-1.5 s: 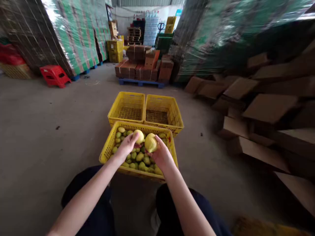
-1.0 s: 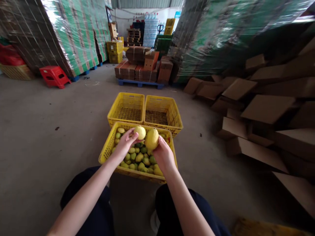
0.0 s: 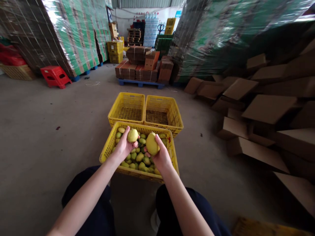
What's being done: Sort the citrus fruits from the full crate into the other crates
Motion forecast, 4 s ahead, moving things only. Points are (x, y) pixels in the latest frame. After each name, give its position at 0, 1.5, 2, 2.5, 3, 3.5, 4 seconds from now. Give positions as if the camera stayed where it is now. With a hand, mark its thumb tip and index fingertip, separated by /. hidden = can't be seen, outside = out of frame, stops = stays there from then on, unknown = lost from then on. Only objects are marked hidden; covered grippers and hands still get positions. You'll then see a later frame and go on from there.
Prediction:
small pale yellow lemon: (132, 136) hidden (134, 109) stops
large oblong yellow lemon: (153, 144) (157, 148) (148, 161) (159, 115) stops
left hand: (129, 126)/(136, 133) (135, 138)/(133, 138) (125, 162)/(122, 163) (123, 160)/(122, 163) (123, 160)/(122, 164) (126, 156)/(124, 153) unknown
right hand: (155, 133)/(150, 139) (157, 142)/(154, 143) (148, 148)/(146, 149) (157, 123)/(157, 124) (139, 141)/(142, 139) (153, 126)/(154, 127) (157, 131)/(158, 131)

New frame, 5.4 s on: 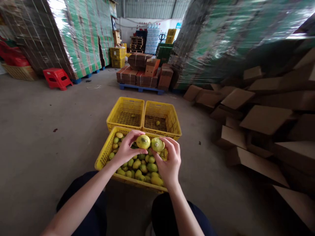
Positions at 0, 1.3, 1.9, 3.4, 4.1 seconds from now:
greenish pointed lemon: (157, 144) (157, 142) (149, 144) (143, 141) (144, 139)
plump yellow lemon: (143, 142) (143, 141) (138, 140) (139, 149) (150, 150)
left hand: (148, 152)/(144, 136) (148, 150)/(145, 134) (136, 133)/(140, 136) (139, 141)/(142, 140) (147, 138)/(148, 141)
right hand: (155, 147)/(158, 139) (153, 146)/(161, 139) (154, 142)/(151, 140) (147, 143)/(144, 138) (141, 149)/(145, 143)

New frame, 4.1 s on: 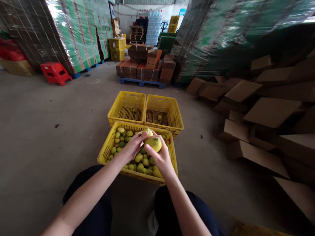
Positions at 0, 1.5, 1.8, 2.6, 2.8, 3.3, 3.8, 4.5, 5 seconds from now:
greenish pointed lemon: (148, 133) (146, 136) (146, 140) (144, 134) (145, 135) (146, 134) (143, 132) (147, 135) (142, 131)
plump yellow lemon: (154, 144) (163, 141) (157, 144) (160, 141) (160, 140) (160, 142) (158, 141) (160, 136) (154, 136)
left hand: (150, 132)/(151, 135) (148, 133)/(149, 132) (146, 133)/(149, 138) (146, 132)/(148, 132) (148, 134)/(149, 133) (141, 130)/(149, 132) (139, 127)/(146, 133) (150, 142)/(146, 128) (140, 128)/(143, 129)
right hand: (145, 143)/(149, 137) (159, 136)/(163, 139) (158, 132)/(154, 142) (159, 135)/(158, 136) (161, 135)/(159, 137) (163, 132)/(159, 136) (161, 132)/(156, 137) (156, 141)/(163, 130) (159, 136)/(156, 133)

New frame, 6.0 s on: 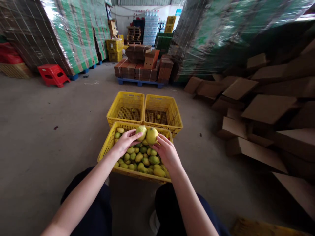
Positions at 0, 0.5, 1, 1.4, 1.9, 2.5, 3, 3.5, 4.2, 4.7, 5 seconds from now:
plump yellow lemon: (152, 136) (154, 137) (153, 136) (153, 136) (153, 136) (152, 137) (157, 134) (159, 136) (151, 140) (155, 133) (156, 133)
left hand: (142, 133)/(143, 131) (143, 134)/(143, 132) (142, 131)/(144, 132) (139, 130)/(141, 131) (140, 131)/(143, 131) (144, 134)/(143, 131) (147, 141)/(142, 127) (146, 141)/(143, 128) (141, 129)/(144, 135) (147, 140)/(141, 126) (146, 139)/(142, 123)
right hand: (155, 136)/(154, 133) (155, 135)/(153, 136) (157, 135)/(154, 133) (155, 136)/(154, 133) (157, 134)/(152, 134) (154, 136)/(151, 135) (154, 140)/(161, 129) (156, 142)/(164, 132) (153, 133)/(150, 137) (151, 138)/(160, 130) (153, 138)/(159, 131)

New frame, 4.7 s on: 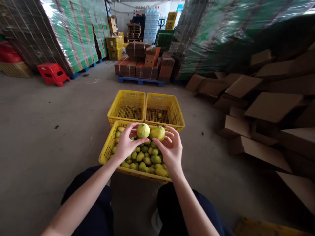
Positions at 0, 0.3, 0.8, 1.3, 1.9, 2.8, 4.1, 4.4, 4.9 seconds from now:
greenish pointed lemon: (143, 131) (145, 131) (141, 138) (137, 137) (135, 134) (134, 137) (136, 136) (137, 136) (144, 135)
plump yellow lemon: (158, 133) (158, 133) (152, 143) (152, 143) (154, 142) (153, 146) (154, 141) (153, 141) (158, 135)
left hand: (149, 140)/(143, 126) (148, 139)/(144, 123) (143, 129)/(144, 134) (133, 126)/(139, 133) (130, 126)/(137, 130) (132, 128)/(137, 133) (133, 132)/(139, 131) (133, 129)/(141, 134) (149, 143)/(142, 129)
right hand: (154, 138)/(163, 129) (155, 138)/(162, 130) (149, 136)/(149, 140) (155, 131)/(150, 138) (159, 131)/(153, 138) (153, 136)/(152, 139) (154, 135)/(152, 138) (155, 132)/(152, 138) (152, 142)/(162, 130)

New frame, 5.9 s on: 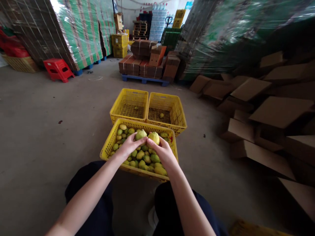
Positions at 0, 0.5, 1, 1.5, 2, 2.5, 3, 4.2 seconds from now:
greenish pointed lemon: (141, 136) (142, 134) (141, 136) (140, 134) (140, 134) (143, 134) (141, 129) (139, 136)
left hand: (148, 137)/(145, 134) (143, 131)/(143, 129) (145, 135)/(144, 134) (138, 127)/(142, 135) (139, 128)/(140, 134) (147, 141)/(140, 129) (139, 128)/(140, 125) (134, 129)/(138, 126)
right hand: (147, 138)/(148, 136) (153, 136)/(151, 134) (147, 138)/(149, 135) (154, 131)/(148, 137) (155, 131)/(150, 138) (154, 139)/(157, 129) (155, 136)/(155, 130) (161, 134)/(156, 131)

